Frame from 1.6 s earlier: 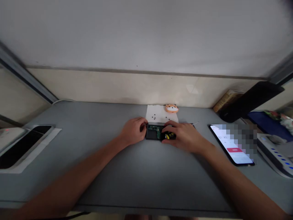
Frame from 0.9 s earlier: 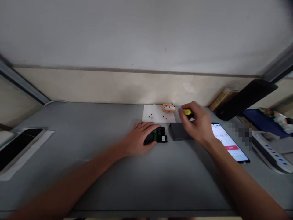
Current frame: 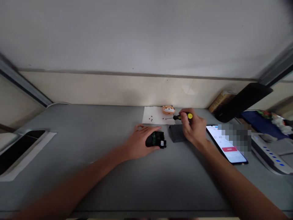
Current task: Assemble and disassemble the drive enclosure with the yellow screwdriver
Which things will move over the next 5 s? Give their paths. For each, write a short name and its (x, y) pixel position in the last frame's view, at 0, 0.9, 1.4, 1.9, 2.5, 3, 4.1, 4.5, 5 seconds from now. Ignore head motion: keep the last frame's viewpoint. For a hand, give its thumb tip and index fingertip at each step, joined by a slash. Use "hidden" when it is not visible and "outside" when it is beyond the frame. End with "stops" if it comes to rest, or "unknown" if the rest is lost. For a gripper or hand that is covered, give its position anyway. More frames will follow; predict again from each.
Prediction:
yellow and black screwdriver: (181, 117) (181, 121) (181, 121) (179, 121) (177, 124) (174, 121) (170, 117) (175, 119) (175, 119)
left hand: (159, 147)/(161, 130) (156, 135)/(156, 134) (156, 133)/(156, 136) (162, 150)/(160, 127) (160, 146)/(161, 129) (160, 147)/(160, 134) (161, 145)/(159, 138) (160, 145)/(159, 138) (159, 144)/(159, 138)
right hand: (181, 112)/(178, 114) (197, 103)/(183, 116) (194, 105)/(181, 116) (180, 113)/(179, 118) (173, 117)/(174, 121) (165, 117)/(171, 120) (179, 100)/(169, 112) (177, 103)/(173, 114) (177, 102)/(174, 114)

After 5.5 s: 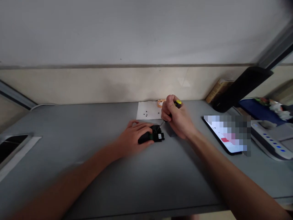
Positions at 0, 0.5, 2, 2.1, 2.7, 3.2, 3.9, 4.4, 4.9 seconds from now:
yellow and black screwdriver: (171, 111) (167, 113) (165, 111) (165, 113) (167, 114) (172, 106) (166, 110) (163, 111) (162, 113)
left hand: (153, 141)/(153, 136) (153, 141)/(154, 135) (154, 140)/(156, 134) (154, 140)/(156, 133) (154, 140)/(156, 134) (154, 138)/(155, 133) (144, 123)/(145, 124) (143, 123)/(144, 125) (141, 123)/(141, 125)
right hand: (169, 93)/(171, 107) (167, 96)/(169, 105) (171, 91)/(168, 103) (169, 95)/(171, 104) (165, 98)/(166, 110) (170, 96)/(170, 105) (174, 92)/(168, 106) (169, 95)/(165, 108) (165, 99)/(164, 110)

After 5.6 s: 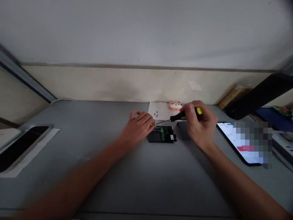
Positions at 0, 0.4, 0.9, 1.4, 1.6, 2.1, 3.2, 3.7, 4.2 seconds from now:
yellow and black screwdriver: (179, 116) (179, 117) (177, 114) (177, 111) (175, 112) (172, 114) (171, 114) (164, 109) (163, 109)
left hand: (155, 122)/(151, 126) (155, 123)/(151, 126) (155, 123)/(152, 125) (149, 120)/(151, 115) (148, 121)/(151, 117) (149, 120)/(152, 120) (152, 125)/(153, 129) stops
right hand: (187, 103)/(181, 113) (185, 105)/(181, 115) (180, 105)/(180, 108) (180, 102)/(178, 105) (178, 103)/(176, 106) (174, 106)/(172, 109) (172, 107)/(171, 109) (161, 100)/(161, 107) (169, 86)/(164, 103)

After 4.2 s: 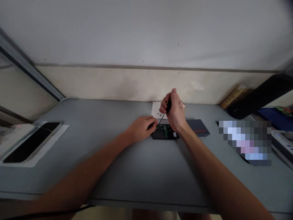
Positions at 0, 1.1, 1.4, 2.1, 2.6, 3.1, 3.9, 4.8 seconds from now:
right hand: (174, 86)/(168, 101) (173, 87)/(171, 103) (174, 87)/(170, 104) (173, 88)/(171, 104) (173, 88)/(167, 99) (179, 86)/(168, 96) (180, 87)/(173, 99) (170, 93)/(172, 105)

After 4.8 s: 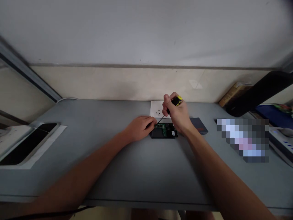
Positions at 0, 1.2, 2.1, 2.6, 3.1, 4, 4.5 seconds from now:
yellow and black screwdriver: (171, 107) (170, 107) (171, 109) (170, 108) (169, 106) (178, 103) (203, 127)
left hand: (153, 123)/(156, 126) (154, 123)/(155, 126) (154, 123)/(156, 126) (154, 123)/(156, 125) (154, 123)/(156, 125) (155, 123)/(156, 127) (155, 141)/(162, 123)
right hand: (167, 91)/(169, 103) (179, 85)/(173, 97) (171, 90)/(172, 101) (172, 88)/(172, 99) (175, 86)/(173, 97) (188, 78)/(183, 95) (194, 136)/(186, 122)

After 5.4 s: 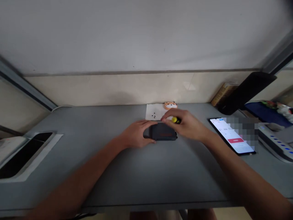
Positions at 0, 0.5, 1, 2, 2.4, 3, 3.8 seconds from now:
yellow and black screwdriver: (175, 120) (178, 111) (177, 111) (177, 115) (176, 115) (176, 111) (181, 111)
enclosure base with green circuit board: (162, 135) (164, 135) (164, 131) (163, 129) (163, 130) (162, 130) (156, 129)
dark gray vented enclosure cover: (163, 130) (165, 131) (164, 127) (163, 123) (163, 123) (163, 123) (156, 122)
left hand: (155, 142)/(158, 123) (156, 141)/(155, 128) (152, 126)/(149, 132) (150, 127)/(153, 126) (150, 126)/(154, 126) (149, 126)/(152, 128) (143, 125)/(146, 126)
right hand: (164, 121)/(163, 121) (187, 99)/(176, 111) (185, 99)/(175, 111) (183, 99)/(176, 113) (182, 99)/(175, 113) (179, 101)/(173, 110) (186, 101)/(182, 109)

